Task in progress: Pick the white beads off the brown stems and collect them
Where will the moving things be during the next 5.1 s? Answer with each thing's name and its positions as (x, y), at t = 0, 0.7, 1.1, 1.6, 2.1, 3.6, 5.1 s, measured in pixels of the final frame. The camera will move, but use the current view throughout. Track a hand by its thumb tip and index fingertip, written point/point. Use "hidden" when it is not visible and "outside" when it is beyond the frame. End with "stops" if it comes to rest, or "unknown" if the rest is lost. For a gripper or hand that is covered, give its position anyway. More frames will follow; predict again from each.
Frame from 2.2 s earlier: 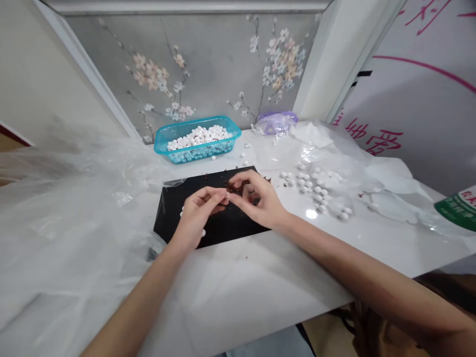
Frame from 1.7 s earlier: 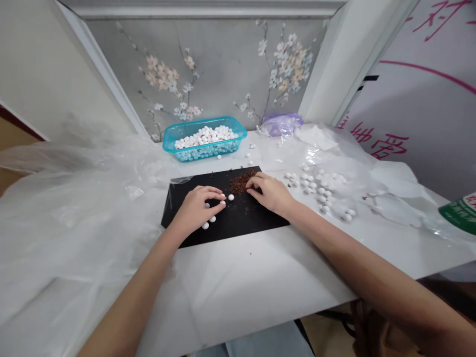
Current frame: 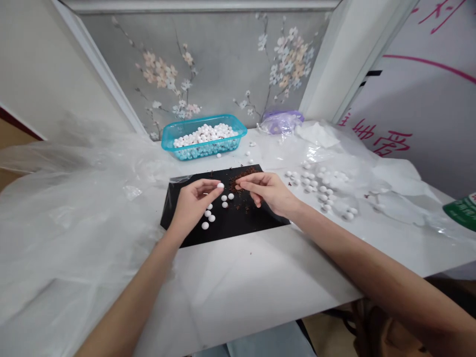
white bead: (221, 185) (232, 191) stops
white bead: hidden hidden hidden hidden hidden (219, 189) (234, 190)
left hand: (223, 190)/(220, 187) (234, 193)/(231, 192) (234, 193)/(231, 194) (233, 194)/(231, 195) (229, 191)/(227, 190) (220, 192)/(220, 188) (233, 190)/(235, 194)
right hand: (242, 183)/(238, 184) (236, 187)/(239, 190) (235, 188)/(236, 191) (236, 191)/(238, 187) (239, 183)/(244, 184) (253, 179)/(253, 179) (234, 197)/(237, 186)

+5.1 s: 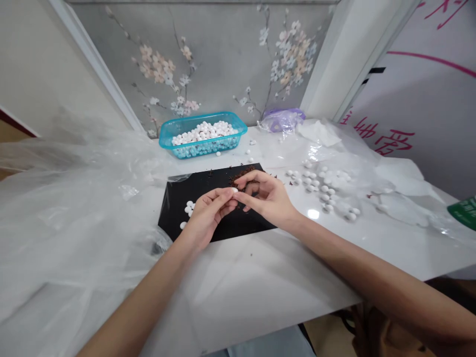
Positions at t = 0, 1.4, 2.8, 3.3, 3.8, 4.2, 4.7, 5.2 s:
white bead: (234, 190) (215, 183) (218, 197) stops
white bead: hidden hidden (209, 196) (210, 196) (229, 191) (231, 192) (230, 193) (214, 194)
left hand: (234, 190)/(235, 194) (218, 185)/(216, 185) (210, 200)/(204, 201) (213, 202)/(208, 203) (232, 196)/(230, 191) (231, 196)/(230, 191) (230, 198)/(230, 194) (216, 194)/(216, 194)
right hand: (234, 197)/(237, 186) (246, 184)/(244, 178) (252, 177)/(252, 180) (249, 178)/(252, 177) (241, 185)/(237, 182) (237, 192)/(242, 185) (234, 198)/(241, 193) (258, 180)/(258, 178)

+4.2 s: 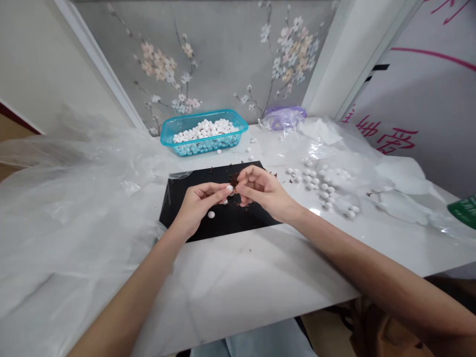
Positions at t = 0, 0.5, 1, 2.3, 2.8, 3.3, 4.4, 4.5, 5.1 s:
white bead: (217, 194) (217, 194) (217, 194) (218, 192) (217, 183) stops
white bead: (230, 188) (229, 189) (213, 191) (213, 193) hidden hidden hidden hidden hidden
white bead: hidden hidden hidden (218, 200) (217, 198) (229, 189) stops
left hand: (230, 192)/(230, 188) (230, 195)/(229, 191) (216, 190)/(216, 191) (211, 196)/(215, 192) (216, 200)/(214, 195) (229, 193)/(229, 194) (232, 192)/(233, 188) (232, 192)/(234, 188) (229, 192)/(229, 188)
right hand: (236, 188)/(241, 181) (233, 194)/(240, 190) (258, 177)/(258, 175) (257, 173)/(256, 176) (256, 174)/(255, 177) (233, 186)/(237, 191) (236, 186)/(235, 183) (235, 187)/(233, 184) (243, 177)/(243, 175)

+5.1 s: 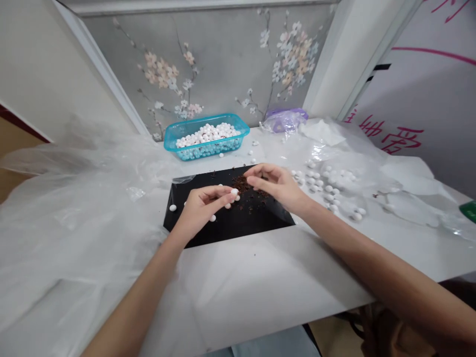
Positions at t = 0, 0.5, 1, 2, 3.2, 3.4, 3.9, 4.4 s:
white bead: (234, 191) (220, 203) stops
white bead: (213, 217) (213, 217) (213, 216) (233, 192) (234, 197) (229, 195) (220, 207) (221, 208)
left hand: (232, 196)/(233, 192) (219, 204)/(218, 204) (216, 223)/(212, 220) (236, 195)/(236, 190) (236, 201)/(234, 198) (231, 201)/(232, 195) (223, 207)/(221, 203) (212, 199)/(211, 194)
right hand: (247, 181)/(247, 178) (260, 184)/(258, 186) (259, 181)/(256, 179) (244, 188)/(243, 185) (238, 200)/(234, 194) (240, 194)/(239, 188) (258, 184)/(254, 185) (260, 175)/(257, 180)

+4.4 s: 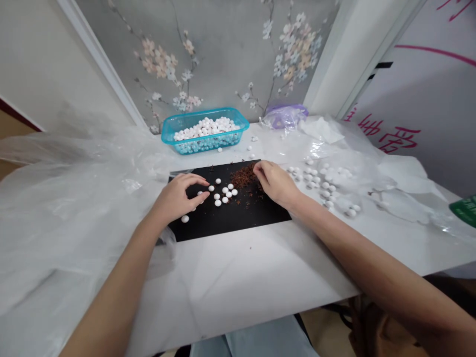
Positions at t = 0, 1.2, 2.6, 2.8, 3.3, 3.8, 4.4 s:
white bead: (200, 193) (233, 186) (202, 185) (205, 190) stops
white bead: hidden hidden (199, 200) (199, 200) (200, 199) (223, 184) (231, 186)
left hand: (209, 193)/(208, 188) (231, 187)/(233, 183) (208, 186)/(205, 186) (209, 192)/(208, 190) (203, 202)/(199, 198) (226, 188)/(223, 180) (231, 190)/(232, 186)
right hand: (258, 171)/(254, 175) (241, 180)/(240, 182) (255, 177)/(254, 173) (253, 184)/(251, 183) (254, 177)/(251, 177) (240, 183)/(240, 183) (237, 184)/(236, 185)

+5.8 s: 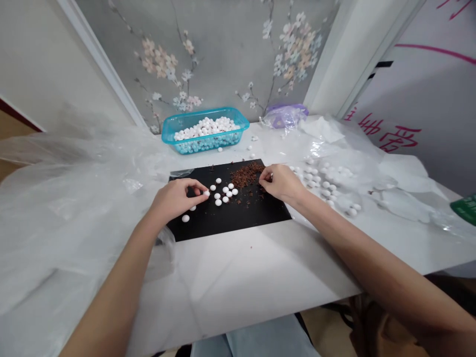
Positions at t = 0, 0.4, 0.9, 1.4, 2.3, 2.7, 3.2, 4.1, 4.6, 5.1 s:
white bead: (193, 207) (203, 202) (218, 195) (234, 187) (237, 187) (236, 184) (234, 184) (211, 205) stops
left hand: (209, 196)/(205, 193) (206, 202)/(203, 196) (208, 201)/(202, 202) (233, 186)/(237, 188) (233, 189)/(239, 188) (232, 188)/(236, 187) (232, 187)/(236, 188) (213, 208)/(211, 205) (182, 198)/(177, 197) (188, 194)/(183, 197)
right hand: (264, 183)/(261, 184) (260, 177)/(256, 175) (248, 179)/(247, 180) (242, 181)/(241, 183) (239, 190)/(239, 185) (240, 189)/(242, 186) (238, 188)/(241, 190) (254, 180)/(251, 184) (256, 179)/(251, 179) (249, 184)/(246, 187)

